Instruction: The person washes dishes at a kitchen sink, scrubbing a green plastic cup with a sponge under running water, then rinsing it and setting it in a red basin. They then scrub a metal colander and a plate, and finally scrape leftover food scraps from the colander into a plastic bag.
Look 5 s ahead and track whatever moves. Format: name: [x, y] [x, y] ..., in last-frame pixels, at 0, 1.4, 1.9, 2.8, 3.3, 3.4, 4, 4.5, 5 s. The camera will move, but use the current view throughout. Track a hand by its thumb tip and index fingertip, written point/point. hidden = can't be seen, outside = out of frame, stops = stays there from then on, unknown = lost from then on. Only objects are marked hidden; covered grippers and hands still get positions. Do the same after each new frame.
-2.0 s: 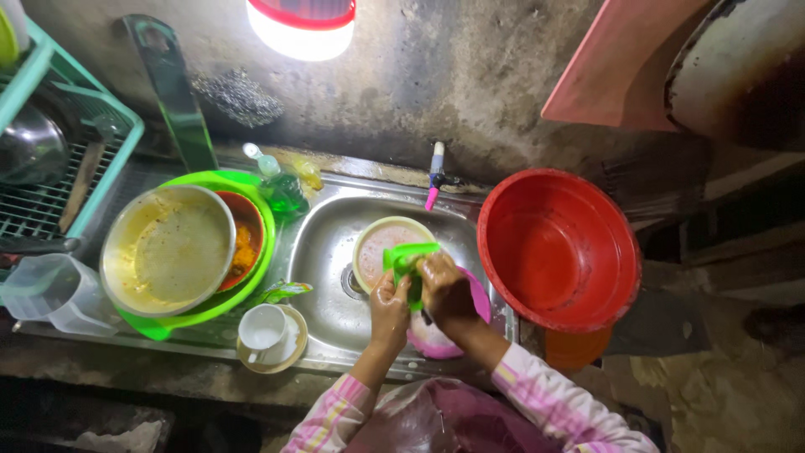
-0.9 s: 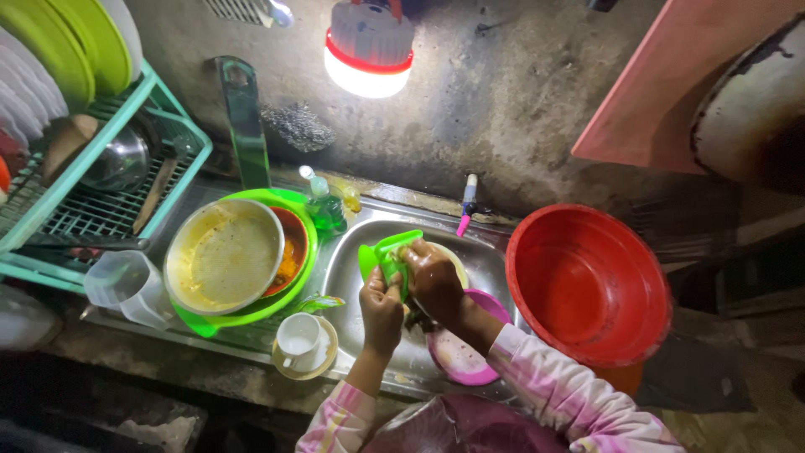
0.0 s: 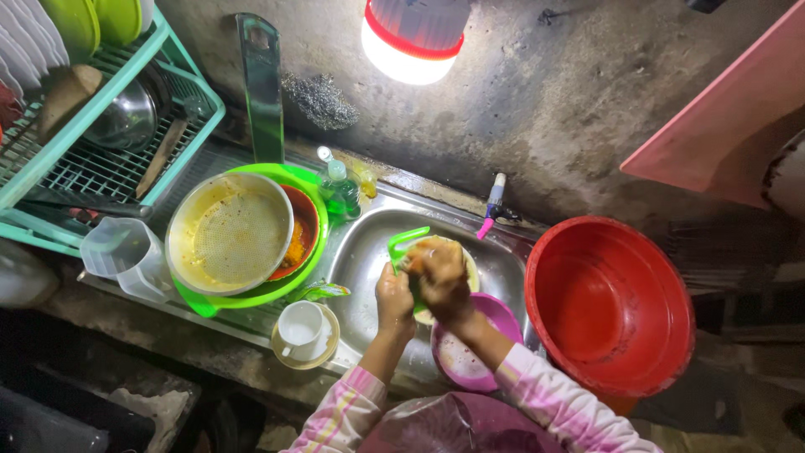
green plastic cup: [409, 254] [396, 313] [395, 287] [422, 303] [415, 295] [409, 295] [423, 270] [405, 270] [406, 261]
greenish scrubbing rag: [415, 260] [417, 292] [406, 285] [493, 203] [407, 247] [401, 246] [434, 278] [455, 276] [419, 274]
left hand: [407, 267]/[411, 255] [375, 265]/[386, 283] [366, 256]/[379, 263] [418, 285]/[423, 263] [408, 270]/[426, 258] [400, 264]/[408, 245] [405, 267]/[415, 257] [384, 263]/[392, 263] [404, 271]/[412, 263]
right hand: [417, 256]/[415, 246] [401, 295]/[405, 286] [410, 289]/[404, 283] [520, 148]/[521, 153] [406, 283]/[399, 240] [415, 286]/[402, 256] [435, 272]/[425, 258] [475, 242]/[468, 249] [422, 287]/[418, 267]

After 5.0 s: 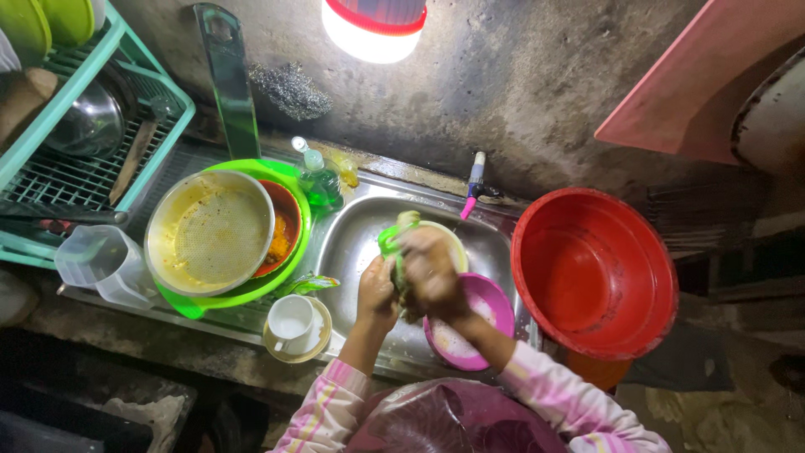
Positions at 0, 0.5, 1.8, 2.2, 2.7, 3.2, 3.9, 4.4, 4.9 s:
green plastic cup: [394, 248] [400, 264] [407, 309] [408, 308] [389, 253] [400, 268] [392, 289] [395, 307] [402, 323]
greenish scrubbing rag: [405, 258] [435, 274] [423, 265] [421, 261] [430, 274] [426, 260] [421, 267] [423, 262] [415, 274]
left hand: [392, 258]/[400, 249] [385, 256]/[384, 252] [403, 269]/[400, 269] [403, 269]/[400, 273] [401, 279]/[403, 273] [407, 274]/[403, 278] [379, 258]/[382, 260] [381, 261]/[389, 270] [392, 274]/[401, 281]
right hand: [410, 270]/[404, 251] [441, 251]/[435, 250] [416, 262]/[420, 253] [416, 265]/[420, 258] [443, 257]/[429, 244] [417, 262]/[418, 247] [412, 269]/[408, 260] [416, 276]/[417, 270] [407, 278]/[404, 263]

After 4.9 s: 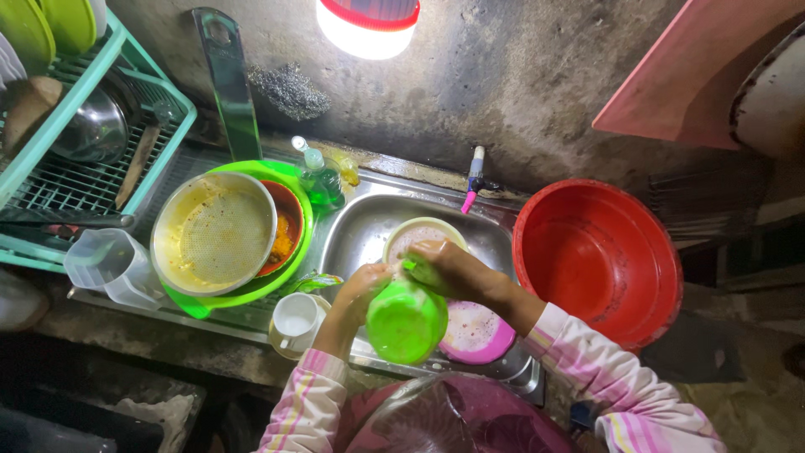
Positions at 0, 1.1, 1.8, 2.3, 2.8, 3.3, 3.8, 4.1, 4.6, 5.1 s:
green plastic cup: [406, 320] [397, 313] [403, 319] [399, 323] [394, 317] [399, 315] [406, 278] [407, 276] [386, 271] [438, 301]
greenish scrubbing rag: [418, 269] [429, 266] [440, 276] [438, 284] [446, 297] [457, 301] [446, 252] [430, 241] [416, 263] [477, 274]
left hand: [396, 271]/[404, 278] [390, 259]/[402, 261] [392, 261]/[401, 264] [390, 267]/[399, 272] [381, 264]/[392, 269] [379, 263]/[392, 267] [362, 240]/[378, 252] [374, 252]/[384, 259] [369, 255]/[387, 255] [420, 285]/[427, 284]
right hand: [410, 274]/[406, 259] [415, 284]/[411, 273] [425, 276]/[426, 278] [427, 287]/[420, 282] [431, 288]/[427, 291] [446, 291]/[439, 288] [434, 245]/[435, 241] [431, 226]/[433, 226] [401, 270]/[403, 255] [465, 271]/[458, 260]

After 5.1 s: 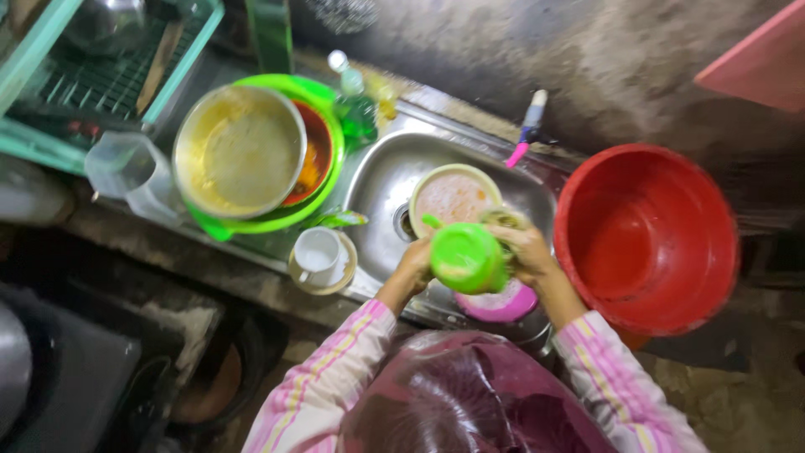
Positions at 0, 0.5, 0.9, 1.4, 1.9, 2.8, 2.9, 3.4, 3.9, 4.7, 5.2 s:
green plastic cup: [467, 258] [481, 282] [487, 290] stops
greenish scrubbing rag: [507, 233] [501, 254] [495, 255] [500, 283] [480, 299] [476, 318] [476, 318] [476, 318] [476, 318] [464, 306] [510, 289]
round metal colander: [240, 152] [240, 152] [236, 145] [226, 145] [339, 177] [382, 211] [384, 211] [383, 213] [412, 169] [400, 208] [413, 212]
left hand: [444, 235]/[450, 234] [370, 207]/[369, 210] [257, 179]/[260, 175] [247, 187]/[250, 180] [278, 222]/[250, 185] [358, 209]/[354, 183] [359, 206]/[353, 182] [357, 207]/[354, 184] [378, 209]/[394, 174] [354, 235]/[340, 203] [369, 230]/[356, 214]
right hand: [494, 228]/[488, 216] [498, 268]/[498, 245] [485, 273]/[486, 251] [496, 273]/[497, 260] [474, 294]/[477, 279] [446, 207]/[444, 210] [440, 202]/[435, 202] [433, 201]/[428, 202] [464, 264]/[460, 259] [467, 304]/[462, 293] [521, 290]/[520, 277]

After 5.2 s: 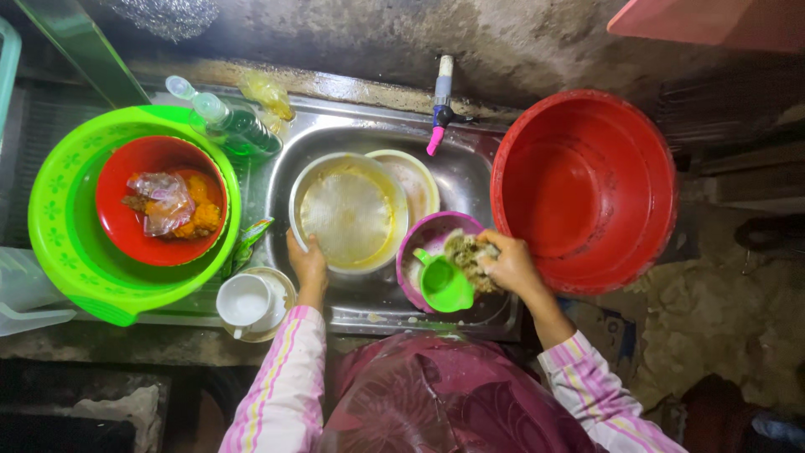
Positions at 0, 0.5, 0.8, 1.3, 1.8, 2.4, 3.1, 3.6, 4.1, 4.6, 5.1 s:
green plastic cup: [445, 284] [449, 276] [441, 273] [402, 264] [360, 253] [355, 231] [384, 217] [417, 195] [411, 174] [417, 173] [401, 145]
greenish scrubbing rag: [469, 255] [564, 289] stops
round metal colander: [348, 213] [356, 201] [358, 202] [362, 193] stops
pink plastic bowl: [444, 260] [444, 260] [444, 260] [444, 260] [446, 264] [513, 344] [546, 328] stops
black tap handle: [458, 118] [458, 118] [458, 118] [458, 118] [458, 118] [458, 118] [458, 118] [445, 132] [449, 146] stops
left hand: [312, 232]/[294, 219] [328, 238]/[303, 223] [330, 236]/[306, 221] [379, 240]/[381, 236] [334, 242]/[331, 236] [326, 236]/[322, 222] [355, 222]/[345, 206] [395, 196]/[387, 187] [410, 211]/[390, 184] [386, 170]/[393, 166] [386, 168]/[390, 164]
right hand: [480, 256]/[476, 243] [427, 300]/[442, 292] [462, 266]/[457, 265] [419, 255]/[415, 249] [415, 215]/[416, 212] [476, 296]/[476, 294] [474, 256]/[468, 252] [439, 148]/[445, 151] [417, 173]/[411, 169] [439, 172]/[434, 167] [420, 152]/[418, 146]

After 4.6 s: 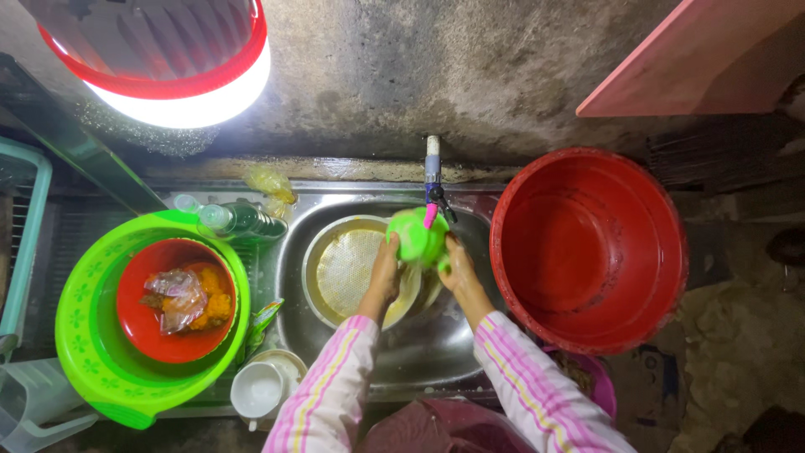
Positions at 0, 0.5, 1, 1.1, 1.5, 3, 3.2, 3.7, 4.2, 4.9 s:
green plastic cup: [419, 238] [400, 214] [424, 232] [413, 242] [426, 248] [434, 255] [428, 273] [386, 277] [415, 327] [435, 339]
greenish scrubbing rag: [576, 374] [576, 374] [576, 374] [576, 374] [576, 374] [576, 374] [576, 374] [557, 376] [548, 382] [377, 365]
black tap handle: [448, 209] [448, 209] [448, 209] [448, 209] [448, 209] [452, 199] [459, 190] [452, 191] stops
left hand: [391, 230]/[398, 224] [391, 228]/[396, 222] [409, 235]/[395, 219] [389, 238]/[394, 232] [409, 255]/[404, 234] [405, 242]/[396, 233] [418, 267]/[395, 234] [392, 300]/[376, 257] [389, 314]/[399, 299] [406, 319]/[403, 293]
right hand: [443, 226]/[438, 221] [422, 210]/[420, 205] [439, 225]/[436, 220] [428, 237]/[426, 235] [423, 265]/[418, 261] [454, 211]/[458, 197] [464, 195]/[473, 186] [544, 362]/[549, 357] [552, 362]/[554, 348] [416, 299]/[407, 275]

